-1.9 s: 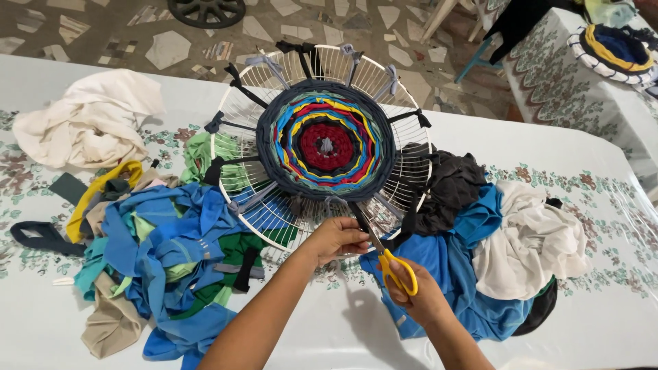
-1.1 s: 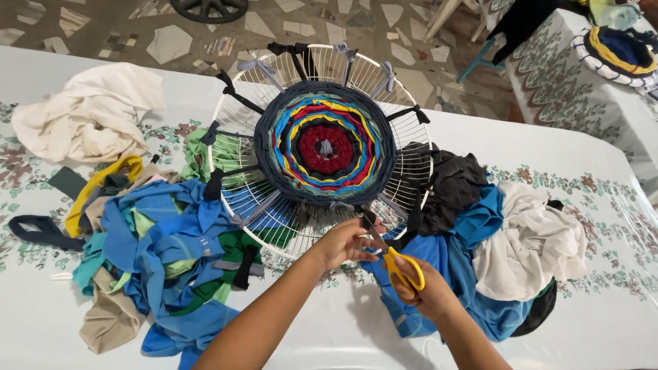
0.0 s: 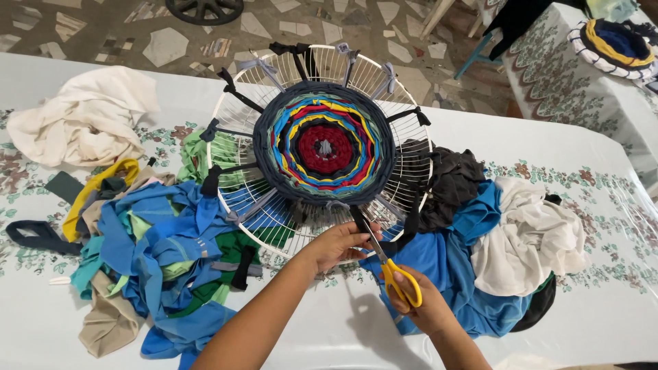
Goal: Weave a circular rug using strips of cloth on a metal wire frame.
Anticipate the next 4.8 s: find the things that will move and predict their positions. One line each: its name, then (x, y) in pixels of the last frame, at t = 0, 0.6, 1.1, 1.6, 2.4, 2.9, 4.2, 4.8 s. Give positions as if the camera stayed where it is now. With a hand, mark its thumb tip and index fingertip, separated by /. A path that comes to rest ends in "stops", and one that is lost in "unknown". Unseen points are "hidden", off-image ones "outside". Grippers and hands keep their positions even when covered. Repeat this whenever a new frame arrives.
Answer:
yellow-handled scissors: (391, 269) (396, 265) (394, 260) (390, 255) (386, 253) (382, 253) (372, 261) (373, 256)
left hand: (366, 236)/(375, 228) (370, 244)/(373, 246) (368, 245)/(369, 245) (370, 248)/(370, 247) (370, 251)/(369, 250) (356, 230)/(361, 229) (355, 226)/(354, 228) (355, 228)/(354, 230)
right hand: (397, 269)/(380, 276) (401, 262)/(388, 274) (401, 257)/(387, 270) (395, 250)/(383, 265) (395, 241)/(380, 259) (384, 252)/(377, 261) (371, 263)/(370, 269) (371, 256)/(366, 262)

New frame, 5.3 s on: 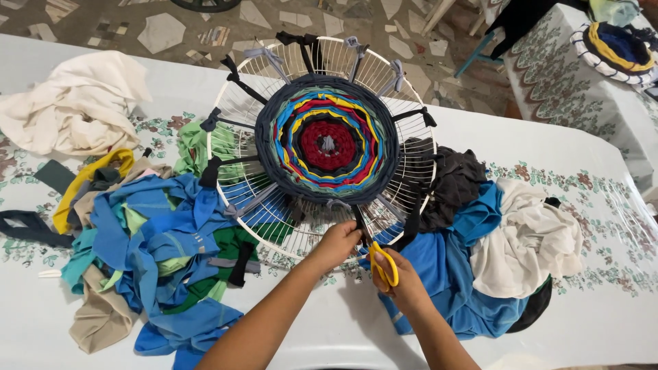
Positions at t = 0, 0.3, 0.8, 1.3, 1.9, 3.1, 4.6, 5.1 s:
yellow-handled scissors: (377, 255) (379, 251) (378, 245) (380, 240) (381, 234) (372, 165) stops
round wire frame with woven rug: (327, 144) (327, 144) (327, 144) (327, 144) (327, 144) (329, 163) stops
black cloth strip: (360, 221) (359, 221) (360, 220) (363, 220) (361, 220) (346, 231) (351, 221) (355, 211)
left hand: (361, 232)/(367, 237) (364, 235)/(368, 239) (364, 239)/(369, 237) (364, 241)/(364, 245) (363, 245)/(363, 247) (339, 249)/(332, 249) (348, 214)/(345, 213) (346, 216)/(344, 211)
right hand: (377, 252)/(367, 258) (380, 250)/(372, 259) (378, 237)/(373, 252) (380, 231)/(376, 246) (381, 224)/(373, 235) (363, 218)/(363, 203) (359, 212)/(357, 209) (358, 195)/(359, 191)

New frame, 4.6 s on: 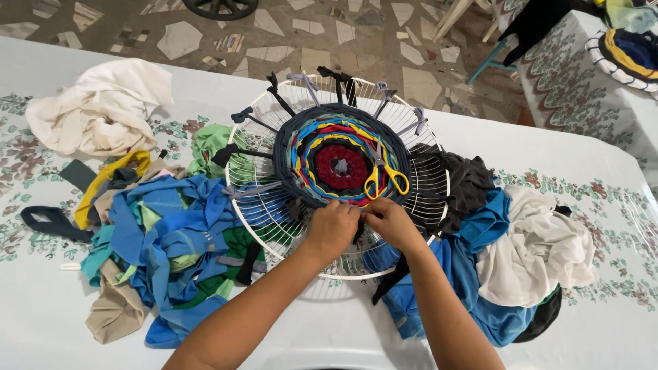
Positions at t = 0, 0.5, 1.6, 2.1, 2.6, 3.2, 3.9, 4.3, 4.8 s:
black cloth strip: (359, 226) (363, 217) (355, 223) (359, 216) (353, 220) (352, 222) (341, 236) (348, 235) (365, 230)
left hand: (356, 219)/(353, 219) (354, 221)/(352, 216) (352, 226)/(350, 223) (345, 218)/(343, 219) (344, 232)/(342, 226) (349, 232)/(350, 216) (321, 255)/(334, 234) (338, 257)/(341, 255) (357, 243)/(362, 239)
right hand: (367, 218)/(365, 215) (366, 201)/(367, 197) (355, 231)/(354, 236) (369, 213)/(366, 212) (357, 226)/(359, 221) (360, 233)/(353, 229) (360, 234)/(363, 217) (366, 226)/(367, 229) (367, 242)/(357, 238)

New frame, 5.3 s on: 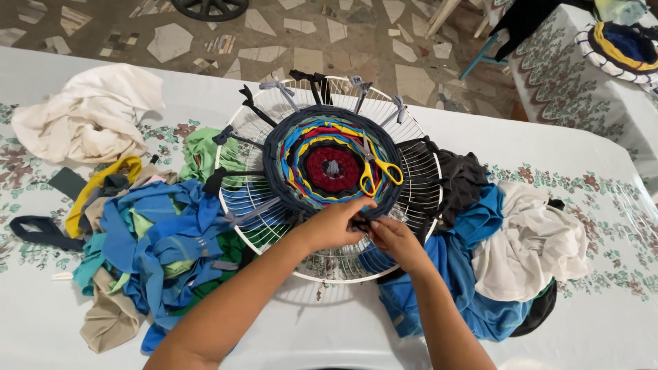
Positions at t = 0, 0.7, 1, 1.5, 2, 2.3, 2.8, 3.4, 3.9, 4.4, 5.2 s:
left hand: (363, 237)/(374, 207) (360, 219)/(359, 219) (360, 217)/(360, 223) (365, 222)/(356, 217) (357, 237)/(351, 228) (345, 243)/(344, 236) (343, 261)/(341, 256) (357, 259)/(353, 254) (371, 221)/(370, 210) (365, 233)/(374, 215) (365, 228)/(357, 218)
right hand: (375, 224)/(370, 235) (367, 229)/(367, 219) (369, 225)/(367, 217) (377, 216)/(375, 222) (361, 201)/(361, 207) (362, 196)/(369, 215) (378, 180)/(376, 192) (379, 189)/(375, 200) (372, 227)/(368, 232) (372, 220)/(365, 227) (370, 219)/(368, 220)

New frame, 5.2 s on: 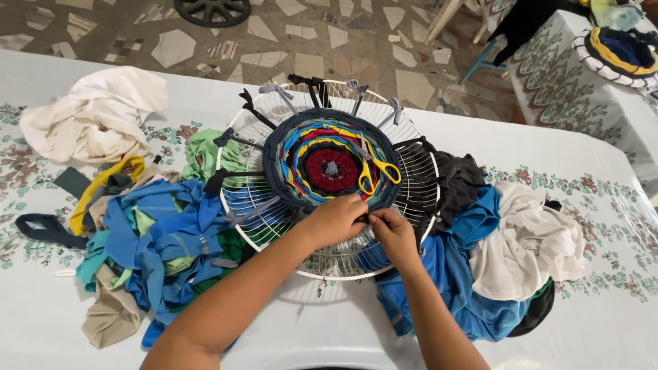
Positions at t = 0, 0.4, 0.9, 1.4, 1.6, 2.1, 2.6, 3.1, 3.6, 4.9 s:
black cloth strip: (366, 217) (364, 209) (359, 207) (365, 209) (366, 214) (370, 213) (370, 212) (367, 215) (367, 211) (351, 214)
left hand: (365, 226)/(357, 217) (354, 204)/(354, 200) (358, 198)/(353, 202) (357, 202)/(356, 207) (362, 208)/(359, 209) (372, 215)/(370, 211) (364, 219)/(373, 204) (359, 219)/(362, 212) (365, 218)/(359, 210) (355, 150)/(360, 159)
right hand: (371, 219)/(369, 219) (374, 216)/(374, 217) (360, 221)/(365, 215) (373, 214)/(376, 204) (375, 217)/(369, 224) (372, 223)/(370, 226) (373, 216)/(368, 223) (367, 221)/(369, 212) (376, 213)/(371, 212) (347, 249)/(355, 249)

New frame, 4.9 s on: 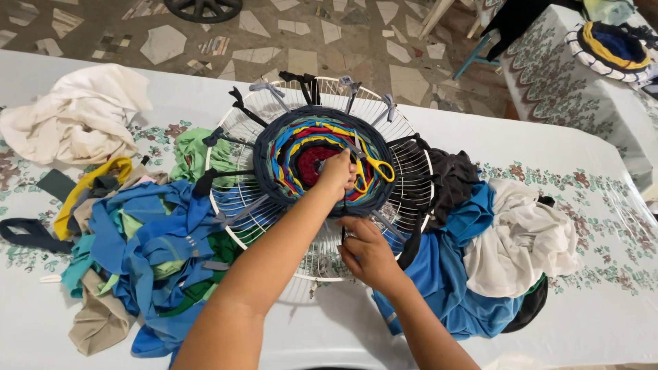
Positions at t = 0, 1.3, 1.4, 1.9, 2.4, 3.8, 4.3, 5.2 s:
black cloth strip: (344, 214) (348, 228) (350, 230) (348, 228) (357, 227) (365, 225) (359, 220) (340, 213)
left hand: (349, 149)/(353, 158) (354, 232)/(350, 242) (354, 235)/(347, 241) (341, 258)/(345, 251) (353, 233)/(361, 229) (357, 224)/(354, 218) (354, 224)/(355, 216) (357, 165)/(352, 172)
right hand: (340, 250)/(348, 250) (347, 252)/(348, 247) (353, 251)/(353, 249) (359, 228)/(356, 230) (356, 242)/(350, 235) (362, 229)/(362, 220) (363, 221)/(363, 221) (332, 244)/(341, 245)

